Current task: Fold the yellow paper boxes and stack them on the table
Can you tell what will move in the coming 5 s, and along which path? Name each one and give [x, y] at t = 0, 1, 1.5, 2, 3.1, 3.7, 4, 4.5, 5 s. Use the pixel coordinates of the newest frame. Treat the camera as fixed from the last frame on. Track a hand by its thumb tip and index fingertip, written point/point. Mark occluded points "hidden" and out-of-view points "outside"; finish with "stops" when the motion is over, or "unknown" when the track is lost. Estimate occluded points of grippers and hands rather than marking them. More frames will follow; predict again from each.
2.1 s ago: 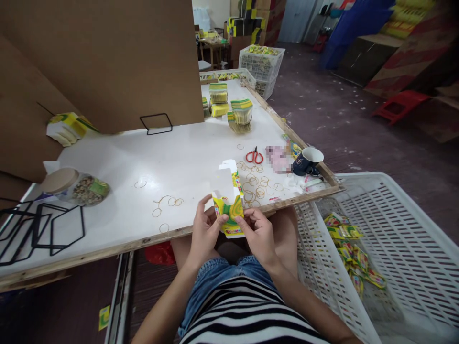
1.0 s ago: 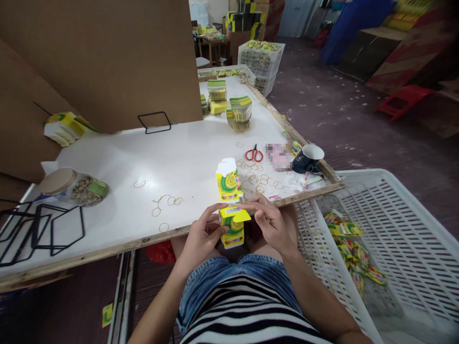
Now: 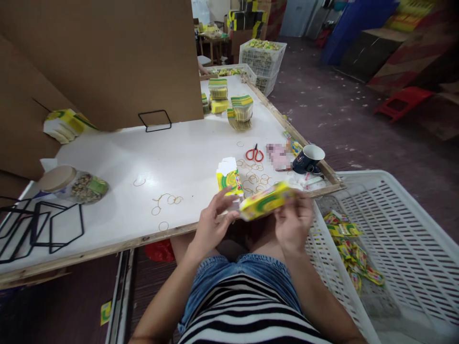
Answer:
yellow paper box: [229, 181] [230, 217] [229, 216] [233, 226] [234, 225] [236, 223] [302, 194] hidden hidden
yellow paper box: hidden hidden hidden [230, 180] [230, 180] [230, 180] [230, 180] [230, 182] [234, 206]
left hand: [237, 213]/[233, 189] [222, 215]/[234, 205] [225, 210]/[224, 201] [231, 232]/[227, 212] [233, 226]/[231, 205] [236, 223]/[233, 202] [240, 211]/[233, 188] [229, 203]/[233, 199] [219, 212]/[219, 198]

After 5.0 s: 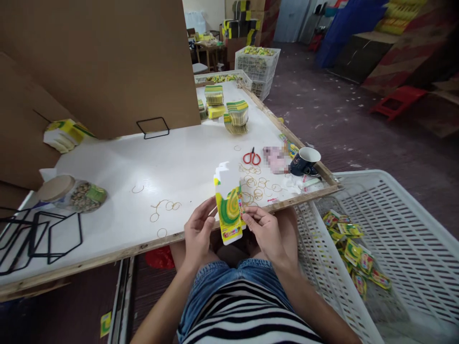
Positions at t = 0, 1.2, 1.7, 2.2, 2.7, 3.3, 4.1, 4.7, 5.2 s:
yellow paper box: [229, 212] [226, 233] [227, 231] [227, 231] [228, 229] [228, 230] [383, 279] stops
yellow paper box: hidden [225, 186] [225, 186] [225, 186] [225, 186] [225, 186] [227, 188] [235, 191] [226, 220]
left hand: [216, 219]/[216, 204] [224, 235]/[222, 214] [226, 233]/[222, 210] [228, 231]/[224, 209] [228, 230]/[225, 209] [226, 230]/[222, 207] [225, 207]/[229, 203] [224, 212]/[233, 210] [216, 221]/[227, 212]
right hand: [242, 214]/[242, 211] [235, 221]/[232, 211] [243, 208]/[239, 200] [233, 220]/[231, 209] [234, 221]/[232, 209] [233, 220]/[229, 210] [269, 202]/[267, 204] [252, 204]/[246, 212] [236, 221]/[237, 215]

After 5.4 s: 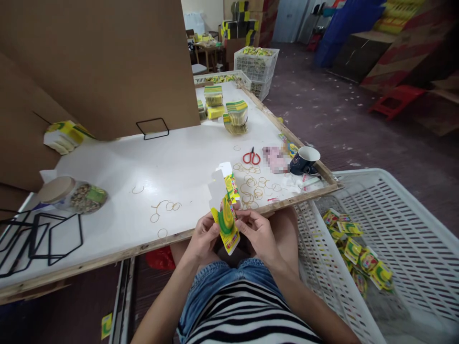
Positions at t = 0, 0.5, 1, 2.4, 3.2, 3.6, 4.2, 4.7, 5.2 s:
yellow paper box: [227, 224] [228, 216] [234, 234] [336, 183] [385, 277] stops
yellow paper box: hidden hidden [228, 185] [228, 185] [237, 192] [226, 218] [227, 213] [227, 228] [229, 232]
left hand: [220, 226]/[230, 216] [226, 220]/[209, 198] [231, 236]/[223, 205] [233, 210]/[230, 192] [226, 220]/[237, 212] [211, 210]/[217, 199] [221, 206]/[222, 199] [225, 226]/[219, 204] [226, 228]/[221, 205]
right hand: [234, 222]/[234, 216] [234, 220]/[237, 209] [241, 216]/[237, 216] [310, 201]/[308, 196] [248, 198]/[245, 194] [237, 211]/[238, 206] [230, 211]/[233, 212] [235, 213]/[232, 202] [238, 210]/[234, 201]

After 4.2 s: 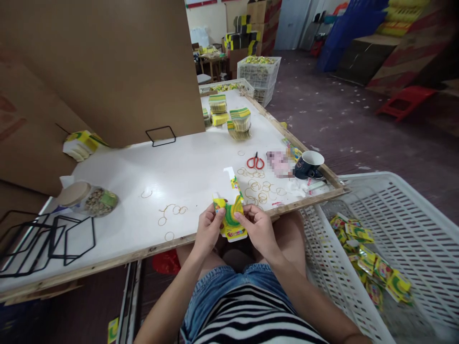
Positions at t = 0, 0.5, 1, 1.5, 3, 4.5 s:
yellow paper box: [232, 216] [232, 230] [234, 233] [234, 225] hidden hidden
yellow paper box: hidden hidden [230, 189] [230, 189] [244, 197] [230, 217]
left hand: [226, 209]/[226, 203] [230, 228]/[224, 207] [231, 230]/[226, 209] [232, 224]/[231, 206] [242, 230]/[251, 225] [227, 224]/[216, 201]
right hand: [235, 214]/[237, 215] [240, 216]/[237, 205] [242, 213]/[238, 204] [236, 218]/[233, 207] [255, 209]/[254, 212] [237, 223]/[240, 207]

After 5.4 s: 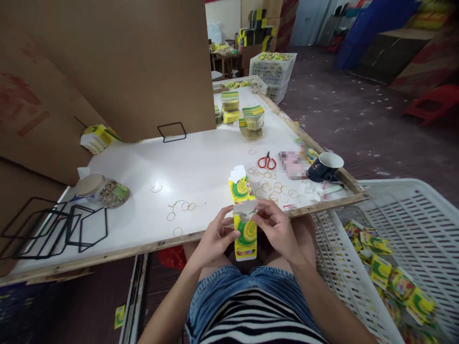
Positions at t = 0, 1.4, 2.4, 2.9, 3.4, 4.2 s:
yellow paper box: [245, 232] [285, 210] hidden hidden hidden hidden
yellow paper box: [242, 186] [242, 186] [251, 194] [240, 203] [252, 200] [243, 213]
left hand: [242, 231]/[237, 207] [256, 213]/[254, 193] [245, 221]/[250, 216] [232, 204]/[234, 209] [227, 196]/[226, 192] [239, 207]/[242, 202]
right hand: [254, 214]/[253, 204] [305, 205]/[305, 196] [261, 210]/[259, 211] [252, 213]/[251, 212] [261, 209]/[258, 207] [247, 218]/[248, 220]

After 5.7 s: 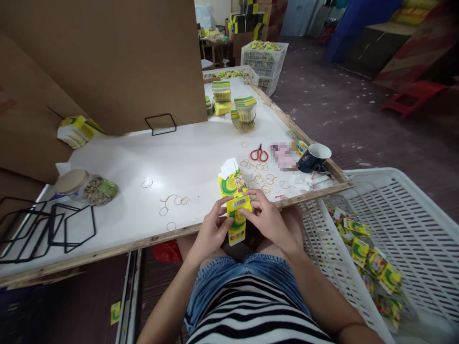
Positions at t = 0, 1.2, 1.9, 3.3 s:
yellow paper box: [232, 181] [231, 193] [231, 208] [244, 220]
left hand: [237, 218]/[235, 199] [224, 197]/[221, 191] [229, 199]/[233, 193] [242, 216]/[240, 195]
right hand: [240, 211]/[240, 198] [247, 194]/[247, 188] [237, 206]/[239, 205] [245, 206]/[242, 196]

